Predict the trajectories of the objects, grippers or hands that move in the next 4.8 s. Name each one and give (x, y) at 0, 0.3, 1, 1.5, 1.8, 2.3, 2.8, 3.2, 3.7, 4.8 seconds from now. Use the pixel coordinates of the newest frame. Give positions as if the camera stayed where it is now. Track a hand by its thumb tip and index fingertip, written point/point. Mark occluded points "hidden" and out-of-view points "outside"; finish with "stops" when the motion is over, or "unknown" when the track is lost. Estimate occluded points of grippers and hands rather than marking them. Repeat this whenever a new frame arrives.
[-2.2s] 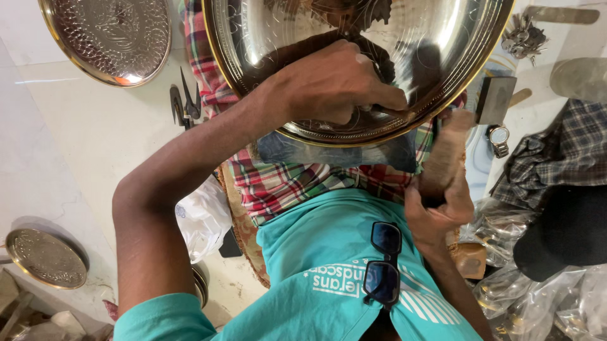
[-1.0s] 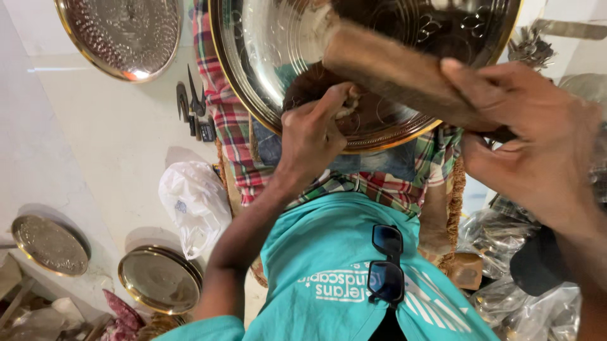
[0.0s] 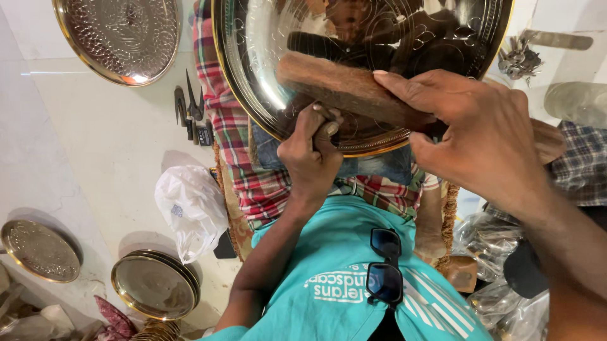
long wooden mallet stick: (422, 108) (421, 90) (409, 94) (448, 108) (435, 138) (424, 194) (422, 187) (432, 177) (459, 131) (424, 89)
small metal engraving chisel: (324, 113) (329, 120) (324, 125) (338, 121) (354, 126) (380, 134) (370, 118) (369, 119) (353, 112) (311, 115)
left hand: (324, 123)/(323, 105) (324, 125)/(323, 109) (323, 123)/(322, 118) (331, 128)/(347, 111) (333, 129)/(369, 110) (351, 136)/(382, 133) (336, 123)/(378, 108) (334, 126)/(372, 115) (326, 134)/(354, 103) (316, 121)/(315, 109)
right hand: (423, 138)/(386, 78) (424, 123)/(371, 62) (415, 118)/(352, 65) (446, 128)/(394, 82) (436, 160)/(435, 111) (415, 209)/(432, 180) (405, 198)/(436, 168) (421, 193)/(440, 155) (455, 158)/(472, 98) (419, 106)/(359, 48)

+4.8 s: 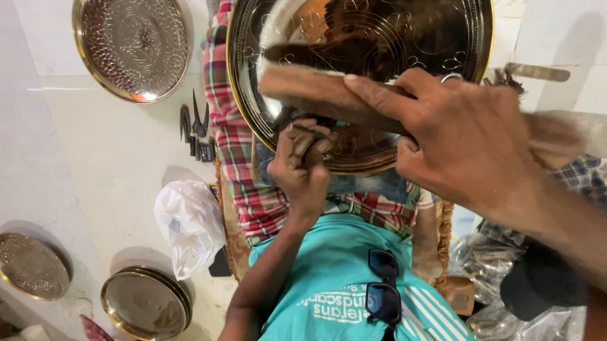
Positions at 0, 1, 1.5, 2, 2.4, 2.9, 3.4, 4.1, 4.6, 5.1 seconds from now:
long wooden mallet stick: (417, 112) (428, 122) (456, 145) (434, 192) (420, 205) (416, 216) (433, 204) (441, 162) (413, 195) (433, 209)
small metal engraving chisel: (311, 134) (333, 144) (363, 133) (376, 141) (380, 145) (383, 156) (382, 151) (336, 127) (363, 136) (369, 150)
left hand: (316, 140)/(315, 129) (329, 147)/(338, 123) (335, 155)/(360, 126) (348, 146)/(385, 133) (358, 146)/(384, 137) (348, 144)/(387, 148) (342, 138)/(385, 140) (322, 135)/(340, 114) (333, 136)/(369, 128) (332, 133)/(374, 141)
right hand: (413, 128)/(357, 74) (427, 152)/(374, 106) (434, 161)/(443, 106) (426, 212)/(444, 170) (414, 225)/(437, 192) (402, 233)/(428, 203) (415, 215)/(433, 197) (433, 178)/(457, 126) (404, 211)/(425, 177) (412, 211)/(436, 186)

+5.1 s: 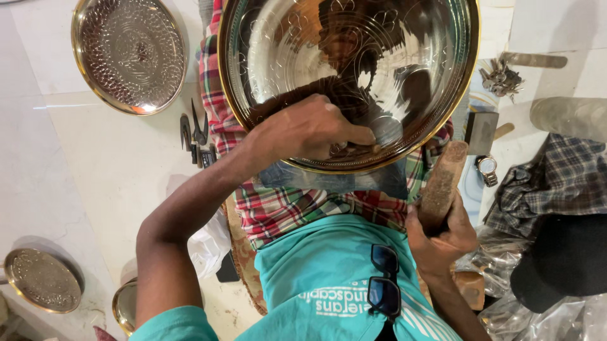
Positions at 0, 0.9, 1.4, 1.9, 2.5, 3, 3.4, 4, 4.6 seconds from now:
long wooden mallet stick: (436, 204) (441, 149) (408, 104) (449, 99) (403, 106) (378, 103) (389, 119) (408, 165) (419, 193)
small metal engraving chisel: (368, 149) (336, 136) (313, 135) (318, 145) (314, 140) (316, 134) (302, 135) (347, 133) (373, 137)
left hand: (331, 134)/(372, 139) (324, 157)/(337, 123) (316, 154)/(317, 134) (324, 158)/(312, 134) (315, 154)/(308, 132) (317, 146)/(319, 134) (309, 140)/(304, 125) (320, 149)/(353, 122) (333, 133)/(380, 130)
right hand: (415, 207)/(438, 180) (441, 169)/(420, 124) (427, 133)/(378, 76) (426, 135)/(355, 101) (408, 129)/(348, 92) (394, 128)/(326, 73) (401, 140)/(353, 94) (399, 186)/(421, 142) (413, 213)/(435, 177)

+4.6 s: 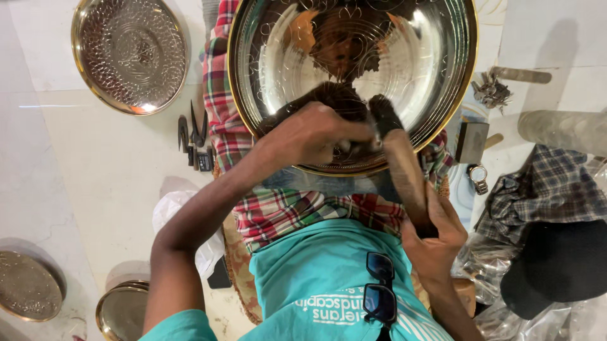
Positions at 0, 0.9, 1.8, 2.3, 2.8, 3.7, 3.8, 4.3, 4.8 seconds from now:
long wooden mallet stick: (414, 199) (444, 174) (431, 208) (424, 175) (436, 132) (427, 133) (423, 148) (438, 170) (519, 55)
small metal engraving chisel: (370, 143) (365, 127) (375, 152) (358, 132) (329, 133) (345, 129) (338, 139) (364, 133) (215, 129)
left hand: (331, 138)/(376, 136) (330, 140)/(365, 117) (342, 143)/(383, 143) (325, 141)/(358, 128) (321, 152)/(326, 121) (326, 154)/(342, 123) (331, 155)/(342, 133) (329, 144)/(360, 126) (228, 127)/(215, 118)
right hand: (407, 219)/(429, 183) (417, 189)/(447, 153) (409, 213)/(433, 194) (420, 196)/(432, 160) (441, 157)/(415, 106) (429, 153)/(443, 87) (425, 172)/(405, 123) (432, 195)/(448, 143) (475, 90)/(515, 85)

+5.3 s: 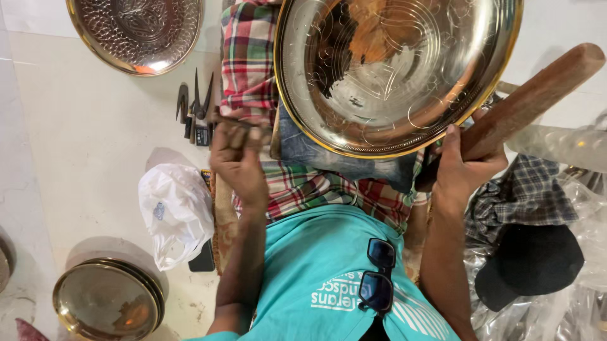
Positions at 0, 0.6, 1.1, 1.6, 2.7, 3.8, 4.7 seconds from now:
long wooden mallet stick: (512, 114) (441, 159) (419, 110) (443, 117) (430, 195) (440, 169) (397, 198)
small metal engraving chisel: (237, 123) (336, 130) (330, 136) (330, 141) (378, 143) (365, 139) (363, 144)
left hand: (256, 132)/(242, 115) (332, 136)/(338, 121) (330, 151)/(331, 133) (326, 151)/(335, 130) (362, 163)/(373, 141) (335, 150)/(368, 131) (327, 146)/(369, 134)
right hand: (451, 127)/(471, 117) (430, 171)/(449, 124) (432, 136)/(393, 89) (441, 142)/(394, 95) (423, 212)/(438, 168) (423, 187)/(435, 153) (392, 214)/(410, 183)

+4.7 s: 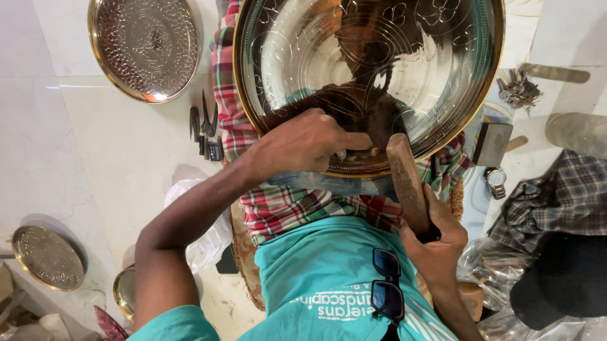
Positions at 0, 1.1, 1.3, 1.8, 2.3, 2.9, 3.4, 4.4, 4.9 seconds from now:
long wooden mallet stick: (414, 204) (450, 143) (438, 120) (413, 121) (447, 117) (438, 126) (403, 106) (456, 130) (439, 183)
small metal engraving chisel: (366, 152) (344, 134) (328, 134) (315, 139) (320, 151) (329, 143) (323, 139) (354, 134) (364, 138)
left hand: (329, 156)/(372, 142) (323, 162)/(341, 133) (321, 160)/(327, 129) (318, 156)/(309, 133) (317, 155)/(320, 137) (319, 154)/(325, 137) (320, 142)/(322, 130) (330, 154)/(352, 131) (337, 149)/(363, 130)
right hand: (408, 221)/(427, 188) (449, 171)/(433, 116) (457, 152)/(409, 101) (422, 149)/(364, 97) (419, 138)/(361, 100) (435, 149)/(384, 100) (404, 136)/(367, 78) (435, 162)/(431, 130) (439, 204)/(450, 161)

